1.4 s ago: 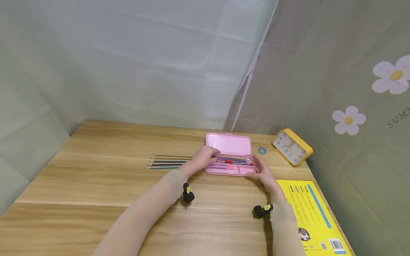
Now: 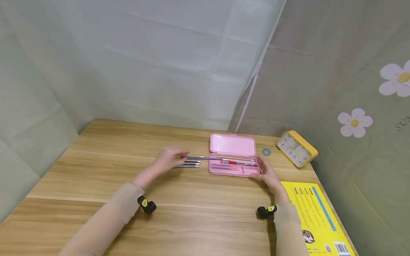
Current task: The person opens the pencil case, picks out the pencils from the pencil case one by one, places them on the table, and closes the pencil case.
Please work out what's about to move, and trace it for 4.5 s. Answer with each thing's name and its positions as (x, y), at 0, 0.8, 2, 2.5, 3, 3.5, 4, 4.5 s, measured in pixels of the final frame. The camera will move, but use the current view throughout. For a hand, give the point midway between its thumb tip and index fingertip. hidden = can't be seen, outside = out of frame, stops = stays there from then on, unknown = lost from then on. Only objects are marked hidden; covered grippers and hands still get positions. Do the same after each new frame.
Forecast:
dark purple pencil: (201, 159) (173, 167) stops
left hand: (180, 156) (151, 165) (150, 168) (150, 168) (151, 168) (163, 161) (185, 150) (202, 146)

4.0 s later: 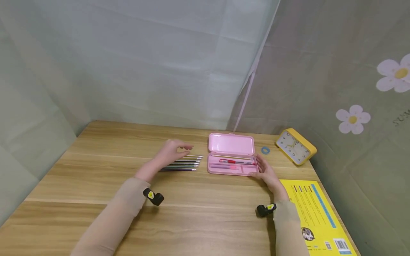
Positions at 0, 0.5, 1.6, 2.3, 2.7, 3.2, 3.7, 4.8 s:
left hand: (184, 150) (201, 145) (213, 155) (214, 157) (213, 157) stops

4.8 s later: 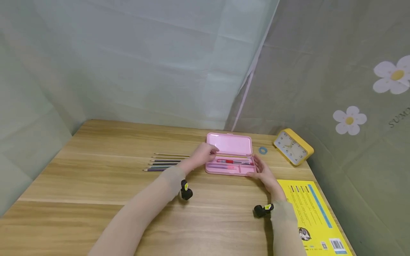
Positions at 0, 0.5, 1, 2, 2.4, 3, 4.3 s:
yellow pencil: (231, 156) (227, 150) (216, 143) (178, 159) (173, 167) (169, 171) (166, 173)
left hand: (210, 154) (204, 148) (191, 143) (153, 157) (148, 165) (144, 168) (144, 173)

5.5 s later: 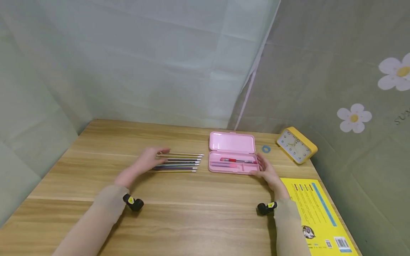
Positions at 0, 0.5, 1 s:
left hand: (161, 155) (182, 137) (194, 128)

